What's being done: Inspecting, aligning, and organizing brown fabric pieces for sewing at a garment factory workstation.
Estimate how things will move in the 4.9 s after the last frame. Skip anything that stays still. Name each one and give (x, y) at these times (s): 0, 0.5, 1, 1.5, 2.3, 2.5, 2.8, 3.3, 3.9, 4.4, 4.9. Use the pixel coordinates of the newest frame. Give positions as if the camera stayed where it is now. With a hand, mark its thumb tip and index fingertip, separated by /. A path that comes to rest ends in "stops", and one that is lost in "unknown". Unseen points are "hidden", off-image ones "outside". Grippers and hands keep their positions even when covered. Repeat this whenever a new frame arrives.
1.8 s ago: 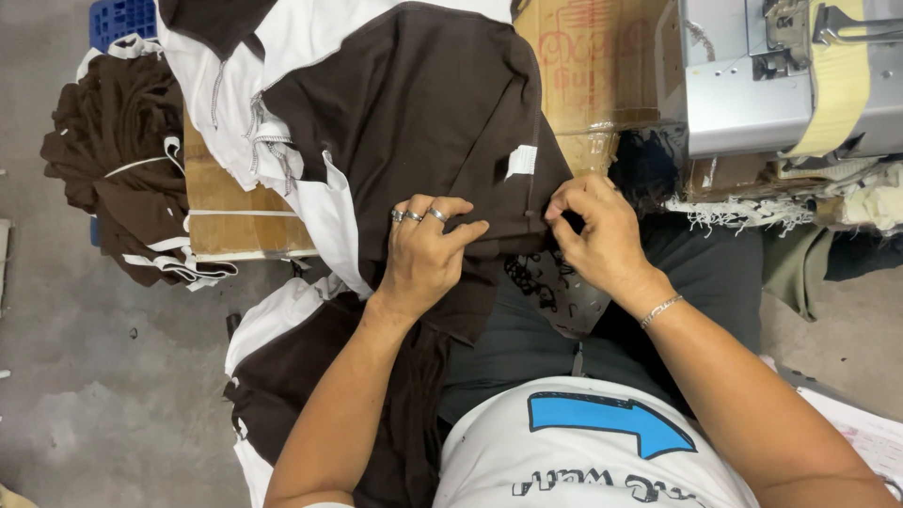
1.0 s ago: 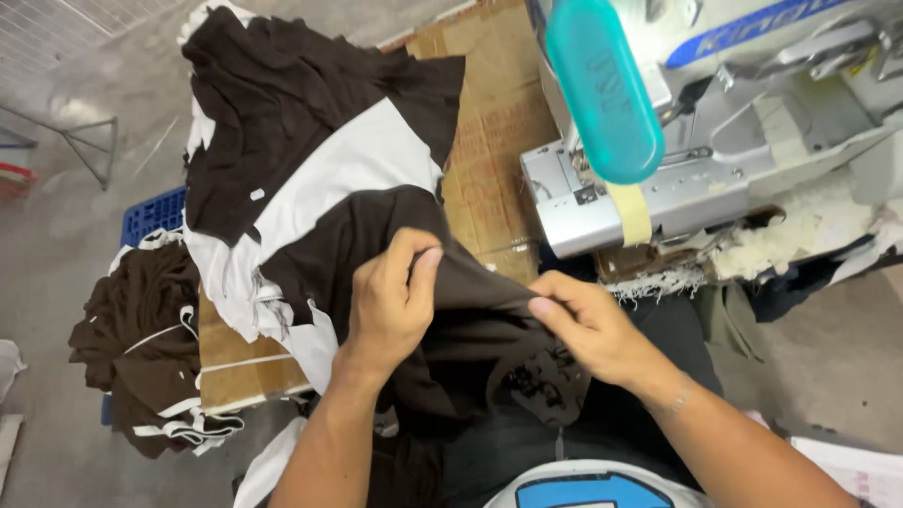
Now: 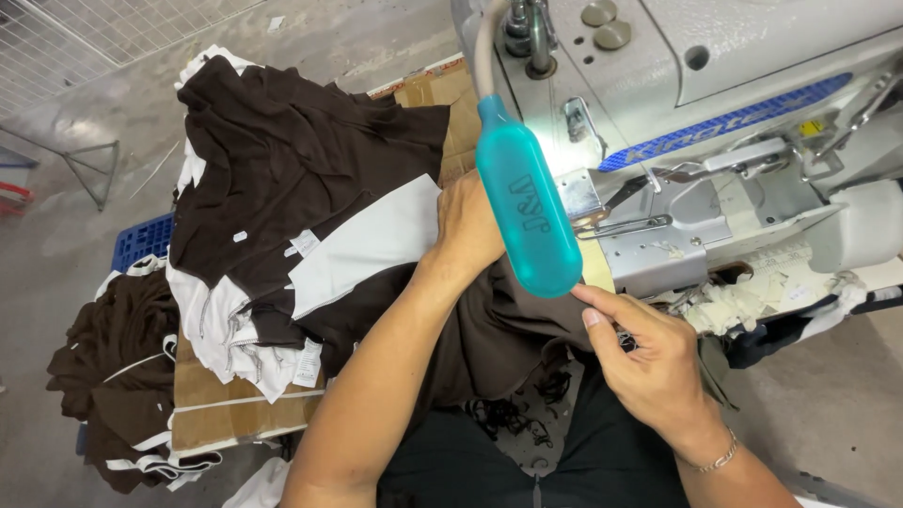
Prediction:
brown and white shirt: (459, 303) (454, 303) (462, 304) (445, 332) (447, 330) (452, 327) (455, 324) (449, 326) (451, 328) (265, 426) (276, 397)
left hand: (518, 196)/(499, 207) (507, 179)/(490, 180) (457, 404)/(466, 388) (432, 459)/(425, 472) (476, 442)/(465, 440) (472, 432)/(470, 430) (466, 424)/(472, 416) (438, 427)/(451, 441) (429, 455)/(426, 449) outside outside
right hand: (592, 312)/(578, 287) (582, 317)/(572, 288) (565, 360)/(580, 364) (484, 471)/(479, 411) (497, 454)/(517, 454) (508, 444)/(524, 441) (523, 418)/(526, 409) (519, 416)/(507, 424) (502, 433)/(483, 461) (563, 294)/(555, 287) (555, 274)/(535, 268)

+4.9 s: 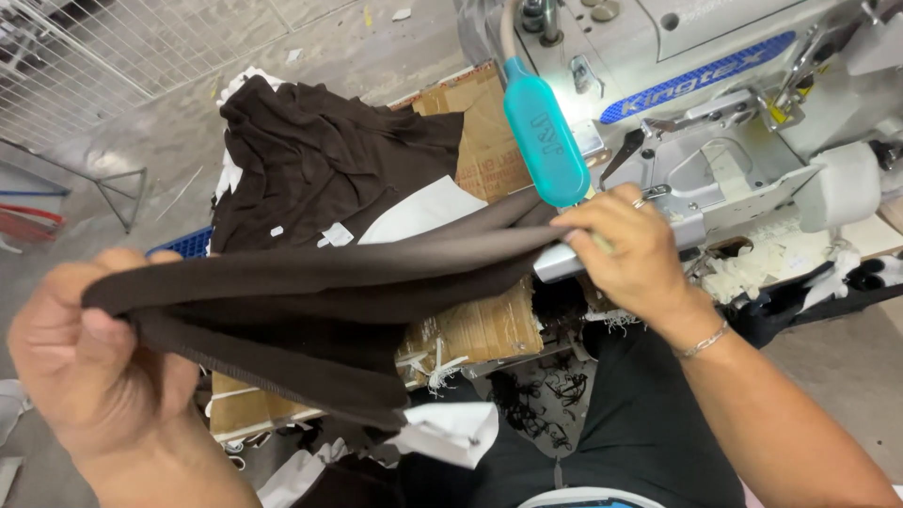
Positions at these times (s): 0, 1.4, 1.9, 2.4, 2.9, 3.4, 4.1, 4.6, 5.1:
brown and white shirt: (353, 296) (379, 201) (378, 204) (332, 236) (339, 248) (350, 254) (413, 266) (452, 272) (460, 282)
right hand: (571, 229)/(554, 223) (571, 223)/(571, 217) (583, 233)/(572, 211) (555, 233)/(550, 214) (544, 253)/(547, 249) (546, 290)/(558, 281) (560, 309)/(563, 301) stops

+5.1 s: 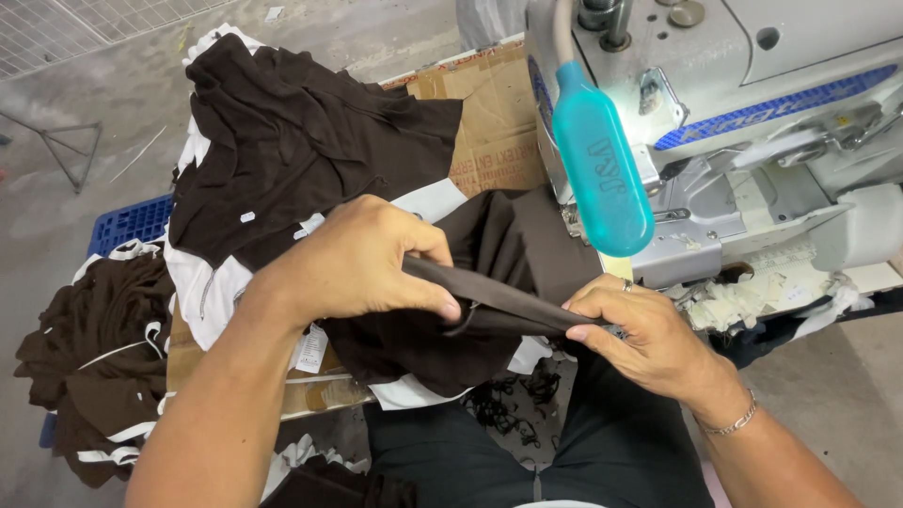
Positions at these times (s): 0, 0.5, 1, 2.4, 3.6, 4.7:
brown and white shirt: (459, 296) (453, 299) (454, 302) (460, 299) (455, 274) (440, 275)
left hand: (456, 314)/(438, 296) (420, 297)/(422, 283) (385, 253)/(394, 250) (414, 304)/(414, 306) (553, 336)/(545, 334) (560, 295)/(558, 256)
right hand: (570, 330)/(569, 325) (563, 322)/(566, 323) (559, 329)/(566, 334) (562, 330)/(562, 335) (567, 335)/(560, 328) (602, 288)/(599, 286)

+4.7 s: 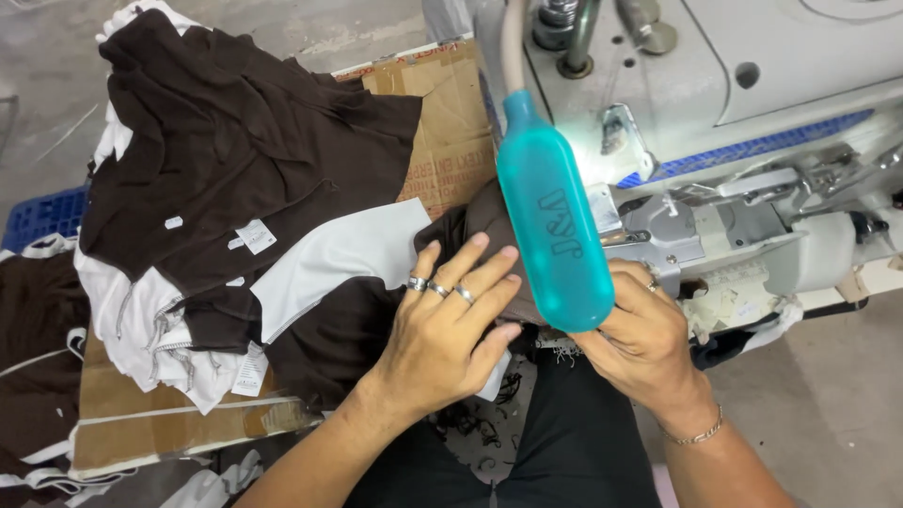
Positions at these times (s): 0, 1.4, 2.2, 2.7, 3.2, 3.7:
brown and white shirt: (395, 296) (357, 325) (345, 346) (379, 371) (394, 411) (397, 421)
left hand: (520, 321)/(519, 279) (489, 278)/(497, 257) (447, 269)/(463, 257) (392, 336)/(393, 347) (391, 375)/(397, 381) (401, 399)/(404, 377)
right hand: (564, 312)/(561, 309) (552, 287)/(555, 282) (556, 289)/(560, 292) (561, 301)/(565, 299) (488, 399)/(546, 423) (547, 398)/(583, 435)

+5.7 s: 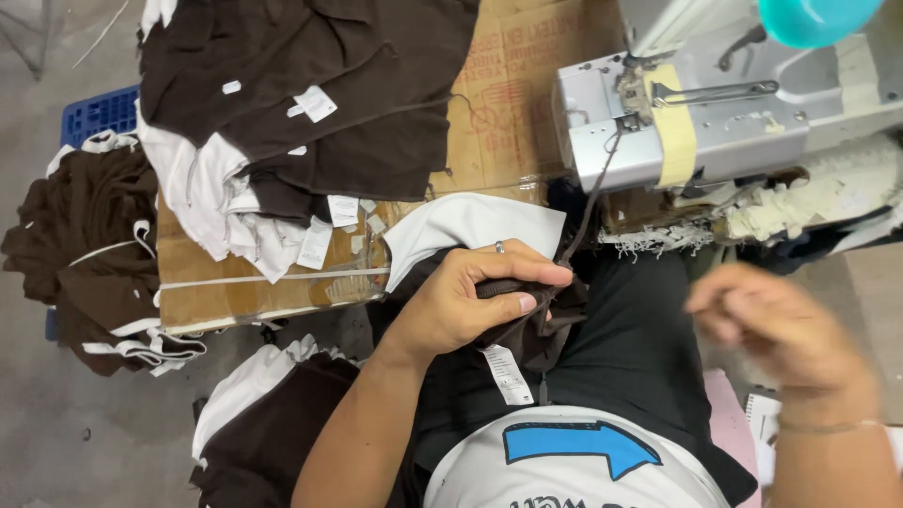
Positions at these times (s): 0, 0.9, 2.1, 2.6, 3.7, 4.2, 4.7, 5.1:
brown and white shirt: (487, 289) (487, 300) (488, 300) (501, 298) (455, 332) (355, 389) (351, 409) (359, 413)
thin brown fabric strip: (593, 198) (608, 220) hidden (628, 152) (609, 154) hidden hidden hidden
left hand: (535, 302)/(558, 272) (555, 329)/(580, 285) (428, 271)/(442, 267) (421, 276)/(431, 276) (413, 314)/(425, 308) (220, 403)/(227, 414) (221, 424)/(222, 427) (229, 412)/(239, 414)
right hand: (735, 296)/(701, 300) (581, 319)/(580, 348) unknown

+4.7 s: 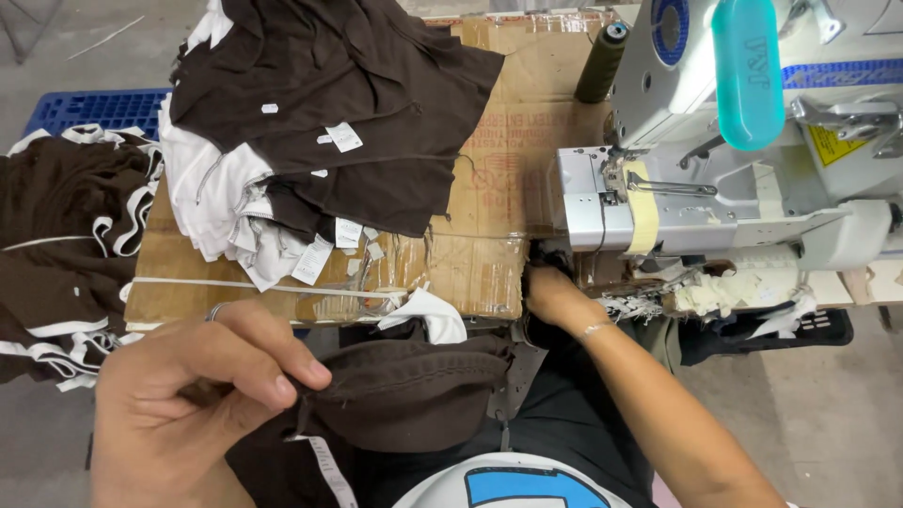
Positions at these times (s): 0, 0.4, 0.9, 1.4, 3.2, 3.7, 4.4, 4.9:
brown and white shirt: (402, 395) (402, 400) (405, 400) (398, 415) hidden hidden (308, 485) (308, 485)
left hand: (285, 391)/(282, 396) (292, 382)/(294, 388) (295, 392)/(295, 397) (299, 403)/(302, 404) unknown
right hand: (525, 294)/(519, 284) (598, 323)/(591, 309) (552, 315)/(556, 337) (551, 288)/(554, 284) unknown

